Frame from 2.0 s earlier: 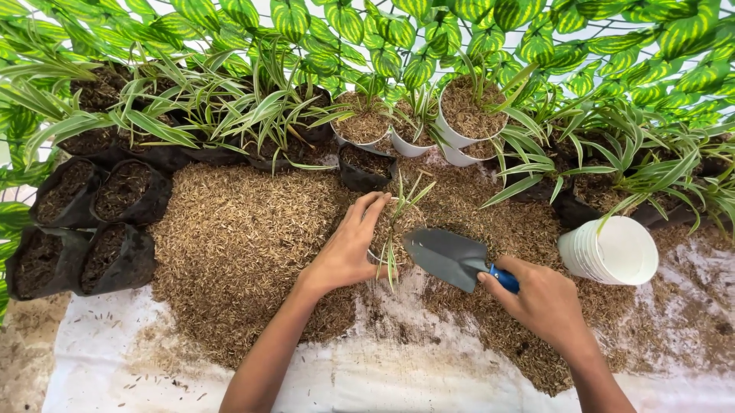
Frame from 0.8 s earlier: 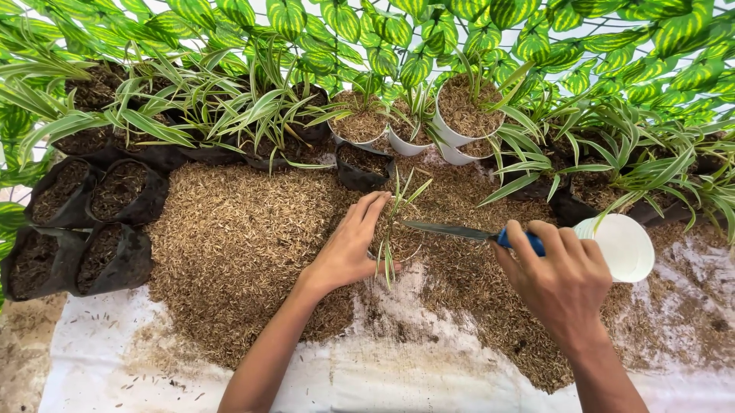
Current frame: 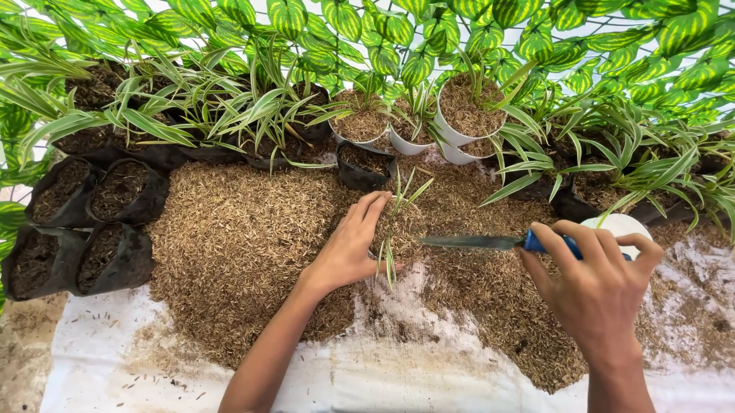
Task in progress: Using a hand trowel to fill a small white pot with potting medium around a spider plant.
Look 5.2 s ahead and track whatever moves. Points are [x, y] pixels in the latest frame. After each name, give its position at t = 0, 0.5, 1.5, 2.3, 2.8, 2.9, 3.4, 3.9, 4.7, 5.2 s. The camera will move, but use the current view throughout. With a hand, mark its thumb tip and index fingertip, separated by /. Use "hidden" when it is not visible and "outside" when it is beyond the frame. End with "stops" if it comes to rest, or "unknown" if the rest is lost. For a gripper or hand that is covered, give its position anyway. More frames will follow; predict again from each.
hand trowel with blue handle: [488, 242] [473, 249] [461, 247] [489, 246] [502, 229] [490, 223] [488, 217] [449, 225] [448, 233] [443, 216]
left hand: [404, 271]/[390, 194] [403, 273]/[389, 194] [404, 271]/[389, 193] [395, 273]/[384, 194] [392, 272]/[376, 198] [392, 274]/[376, 198] [389, 276]/[375, 202] [391, 273]/[378, 200] [373, 270]/[376, 200] [378, 269]/[376, 201]
right hand: [517, 240]/[535, 229] [497, 258]/[510, 233] [490, 257]/[495, 264] [520, 260]/[527, 256] [522, 239]/[544, 254] [506, 230]/[527, 233] [509, 224]/[523, 220] [472, 230]/[486, 225] [471, 232]/[484, 231] [466, 216]/[479, 215]

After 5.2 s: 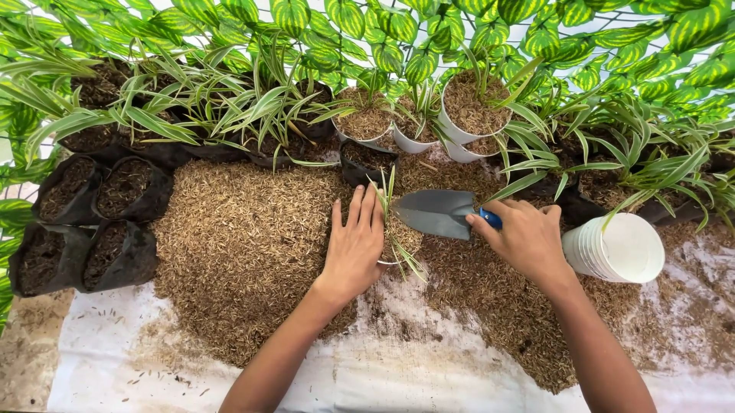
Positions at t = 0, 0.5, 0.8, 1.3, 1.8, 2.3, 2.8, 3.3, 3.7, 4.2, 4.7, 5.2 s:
hand trowel with blue handle: [446, 215] [459, 242] [457, 249] [458, 239] [453, 218] [484, 205] [471, 208] [472, 207] [463, 214] [460, 220] [455, 218] [451, 215]
left hand: [380, 268]/[379, 200] [394, 276]/[380, 199] [395, 274]/[381, 196] [402, 280]/[378, 195] [398, 270]/[380, 188] [398, 272]/[377, 183] [402, 277]/[390, 188] [398, 286]/[396, 193] [401, 279]/[394, 189] [399, 285]/[385, 187] [394, 279]/[369, 180] [398, 280]/[381, 192]
right hand: [469, 215]/[483, 214] [480, 245]/[494, 243] [482, 252]/[496, 248] [483, 242]/[497, 239] [480, 220]/[490, 217] [503, 212]/[526, 208] [494, 213]/[509, 207] [492, 212]/[507, 206] [488, 219]/[502, 215] [485, 222]/[494, 219] [481, 218]/[491, 215] [476, 219]/[486, 215]

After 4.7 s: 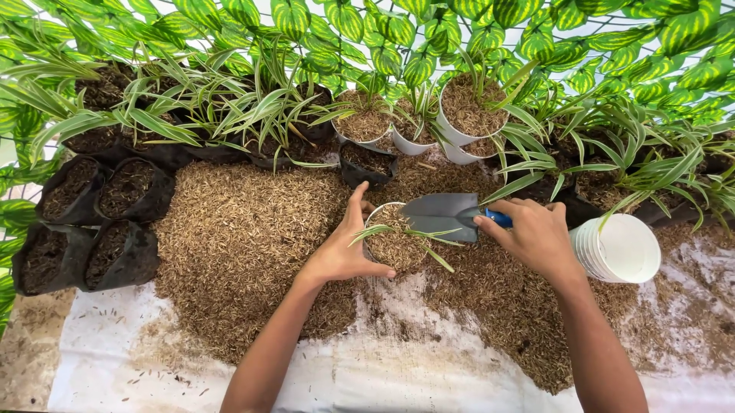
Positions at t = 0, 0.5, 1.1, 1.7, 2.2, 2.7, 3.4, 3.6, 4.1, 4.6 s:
hand trowel with blue handle: [452, 217] [448, 214] [455, 206] [470, 199] [447, 221] [456, 232] [502, 249] [531, 225] [534, 238] [488, 221]
left hand: [391, 276]/[367, 179] [395, 277]/[379, 191] [407, 282]/[387, 198] [410, 279]/[387, 198] [409, 283]/[387, 201] [395, 282]/[389, 194] [406, 286]/[391, 196] [416, 281]/[398, 196] [411, 286]/[399, 204] [417, 283]/[397, 210]
right hand: [477, 217]/[488, 214] [472, 218]/[483, 214] [477, 212]/[491, 209] [493, 206]/[516, 198] [467, 228]/[480, 229] [483, 239]/[493, 236] [526, 262]/[536, 251] [536, 254]/[539, 246] [506, 231]/[483, 258] [466, 216]/[477, 254]

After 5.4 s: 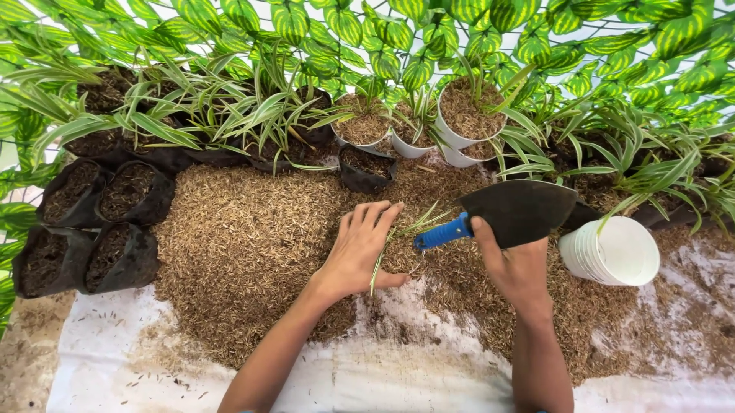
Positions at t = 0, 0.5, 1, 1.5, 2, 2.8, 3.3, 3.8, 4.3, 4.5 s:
hand trowel with blue handle: [503, 216] [502, 205] [511, 200] [503, 202] [511, 201] stops
left hand: [406, 283]/[400, 208] [398, 282]/[401, 208] [390, 283]/[405, 214] [394, 282]/[393, 197] [400, 283]/[388, 179] [382, 285]/[384, 184] [389, 291]/[381, 184] [395, 286]/[381, 185] [400, 281]/[384, 186] [397, 279]/[389, 188]
right hand: [478, 214]/[472, 221] [473, 205]/[468, 242] [480, 202]/[473, 234] [473, 202]/[466, 235] [480, 198]/[476, 239] [485, 206]/[478, 219] [485, 201]/[480, 224] [483, 204]/[479, 218] stops

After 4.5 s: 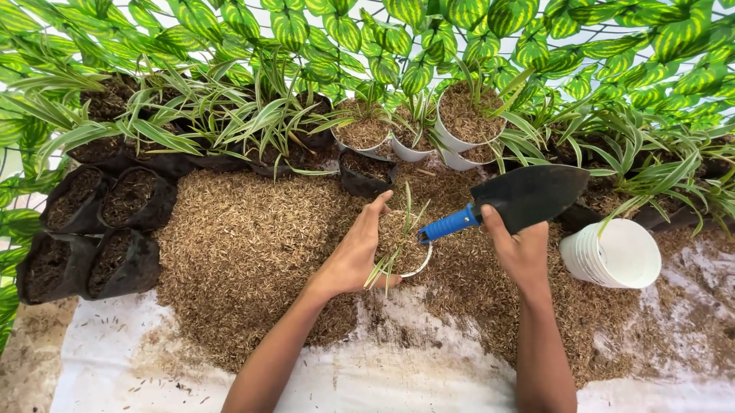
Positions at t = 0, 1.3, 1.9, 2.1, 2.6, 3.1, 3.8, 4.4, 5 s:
right hand: [487, 206]/[481, 218] [491, 200]/[483, 225] [488, 198]/[480, 224] [486, 199]/[476, 226] [498, 192]/[487, 225] [491, 204]/[485, 230] [494, 199]/[484, 229] [492, 195]/[483, 228] [486, 199]/[477, 233]

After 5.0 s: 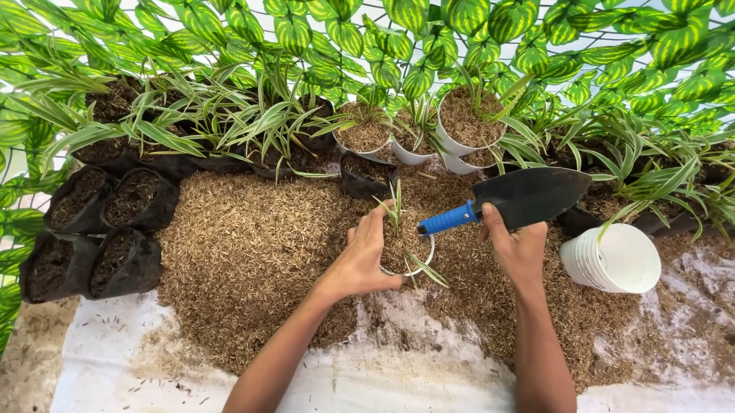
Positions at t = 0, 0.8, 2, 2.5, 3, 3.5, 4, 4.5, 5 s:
hand trowel with blue handle: [512, 201] [516, 200] [492, 211] [483, 208] [468, 202] [455, 216] [455, 234] [450, 243] [455, 251]
left hand: [395, 285]/[389, 204] [391, 285]/[402, 216] [395, 287]/[396, 217] [399, 287]/[395, 215] [397, 287]/[396, 210] [403, 289]/[391, 205] [397, 288]/[387, 202] [395, 287]/[386, 209] [397, 288]/[385, 210]
right hand: [485, 201]/[476, 236] [491, 198]/[479, 228] [510, 231]/[523, 232] [502, 223]/[514, 225] [483, 213]/[497, 223] [480, 230]/[492, 243] [481, 240]/[489, 246] [482, 247]/[485, 256] [482, 253]/[484, 259]

